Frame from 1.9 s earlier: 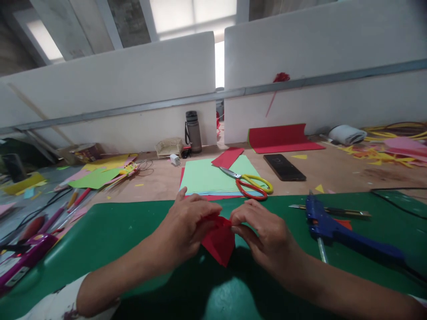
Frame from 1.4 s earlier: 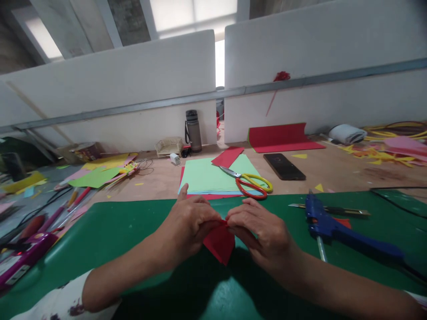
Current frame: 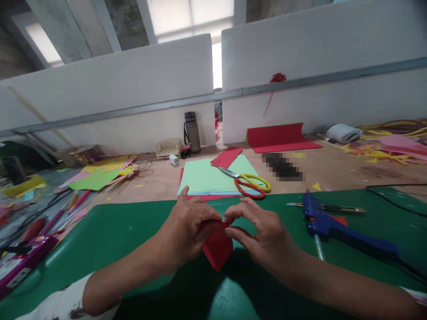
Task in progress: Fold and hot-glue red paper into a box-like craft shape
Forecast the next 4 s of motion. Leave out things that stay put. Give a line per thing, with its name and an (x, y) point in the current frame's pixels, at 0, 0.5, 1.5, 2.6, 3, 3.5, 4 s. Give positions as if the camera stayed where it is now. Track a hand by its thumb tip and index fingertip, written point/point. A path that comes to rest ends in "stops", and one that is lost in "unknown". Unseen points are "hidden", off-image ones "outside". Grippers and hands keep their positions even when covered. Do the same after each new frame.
folded red paper box: (218, 244) (220, 241) (220, 237) (223, 221) (223, 220) (223, 223) (224, 223)
left hand: (215, 222)/(223, 231) (215, 218)/(223, 224) (215, 217)/(217, 221) (221, 218)/(221, 223) (221, 218)/(220, 224) (223, 220)/(227, 226) (224, 221)/(225, 227)

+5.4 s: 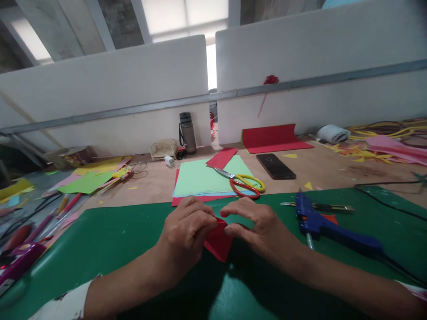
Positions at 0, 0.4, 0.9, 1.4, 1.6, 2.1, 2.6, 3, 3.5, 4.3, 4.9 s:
folded red paper box: (218, 238) (222, 240) (224, 234) (224, 235) (223, 234) (219, 237) (218, 243) (218, 240) (219, 240) (226, 245) (221, 222)
left hand: (215, 221)/(218, 230) (215, 222)/(220, 231) (215, 222)/(217, 232) (212, 220)/(212, 204) (214, 220)/(213, 205) (214, 221)/(215, 210) (213, 223)/(215, 214) (215, 224)/(219, 222) (215, 224)/(218, 228) (213, 223)/(218, 236) (217, 224)/(223, 230)
right hand: (225, 224)/(221, 220) (223, 226)/(225, 233) (226, 227)/(230, 236) (227, 227)/(231, 239) (226, 224)/(224, 228) (222, 222)/(223, 229) (223, 224)/(226, 232) (224, 225)/(227, 235) (223, 226)/(222, 232) (225, 225)/(231, 234) (228, 224)/(229, 232)

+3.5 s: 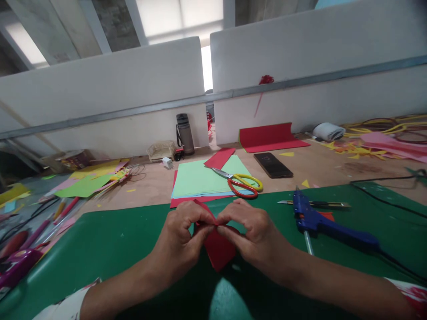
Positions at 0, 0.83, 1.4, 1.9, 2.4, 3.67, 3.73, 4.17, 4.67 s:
folded red paper box: (217, 240) (223, 245) (218, 222) (217, 223) (217, 228) (219, 224) (220, 224) (230, 220) (253, 216)
left hand: (212, 225)/(215, 228) (210, 224)/(215, 236) (214, 224)/(221, 229) (218, 230)/(221, 241) (212, 233)/(222, 236) (219, 232)/(229, 235) (220, 232)/(231, 236) (224, 224)/(232, 220) (246, 219)/(250, 214)
right hand: (220, 226)/(219, 232) (223, 225)/(228, 234) (225, 224)/(226, 232) (229, 232)/(222, 238) (226, 229)/(220, 236) (234, 231)/(229, 240) (236, 233)/(230, 242) (304, 223)/(305, 215) unknown

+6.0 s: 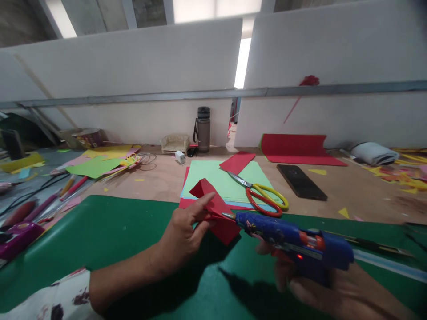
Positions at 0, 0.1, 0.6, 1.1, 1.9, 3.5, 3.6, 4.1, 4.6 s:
folded red paper box: (216, 212) (216, 211) (214, 213) (216, 214) (219, 214) (223, 218) stops
blue hot glue gun: (300, 244) (300, 244) (301, 247) (297, 246) (298, 246) (296, 247) (296, 247) (302, 258) (308, 270)
left hand: (208, 219)/(215, 193) (209, 220)/(216, 195) (214, 225)/(222, 198) (213, 225)/(222, 198) (213, 225)/(224, 199) (213, 227)/(224, 199) (214, 227)/(224, 199) (213, 226)/(225, 202) (215, 228)/(227, 204)
right hand: (286, 274)/(262, 245) (286, 278)/(262, 248) (290, 286)/(270, 258) (290, 282)/(271, 253) (287, 278)/(266, 252) (287, 278)/(269, 260) (286, 279)/(271, 266) unknown

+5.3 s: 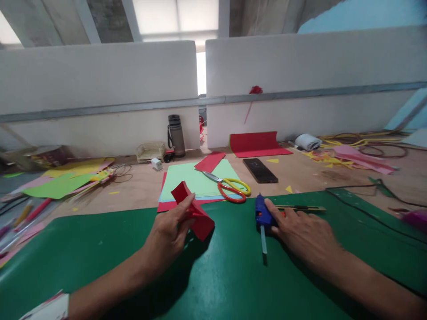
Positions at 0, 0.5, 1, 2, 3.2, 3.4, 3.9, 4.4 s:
folded red paper box: (195, 212) (195, 213) (191, 216) (213, 234) (210, 240) (213, 242) (209, 236) (194, 235)
blue hot glue gun: (267, 214) (272, 221) stops
left hand: (190, 218)/(197, 195) (190, 224)/(198, 204) (195, 227)/(197, 224) (199, 212)/(208, 220) (201, 205)/(205, 216) (202, 214)/(210, 223) (189, 202)/(198, 210) (167, 198)/(187, 207)
right hand: (277, 223)/(268, 203) (203, 222)/(202, 220) (201, 226)/(200, 229) (213, 214)/(213, 220) (213, 211)/(207, 216) (213, 215)/(208, 221) (221, 209)/(219, 217) unknown

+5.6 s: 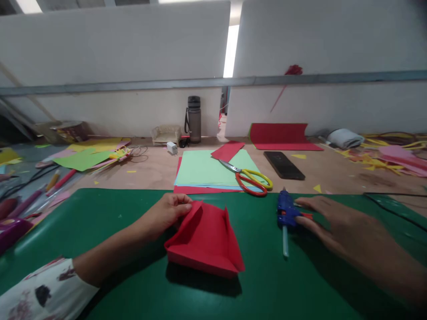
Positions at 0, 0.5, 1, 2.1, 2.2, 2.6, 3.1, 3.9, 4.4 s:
folded red paper box: (206, 238) (204, 247) (206, 247) (210, 249) stops
blue hot glue gun: (291, 213) (294, 212) hidden hidden hidden (219, 204) (222, 208) hidden hidden
left hand: (199, 206)/(194, 212) (194, 214)/(196, 211) (192, 215)/(193, 217) (189, 217)/(190, 220) (189, 216)/(190, 220) (188, 217)/(189, 221) (188, 216)/(190, 220) (189, 217)/(196, 221) (189, 217)/(196, 222)
right hand: (296, 218)/(290, 206) (311, 222)/(296, 205) unknown

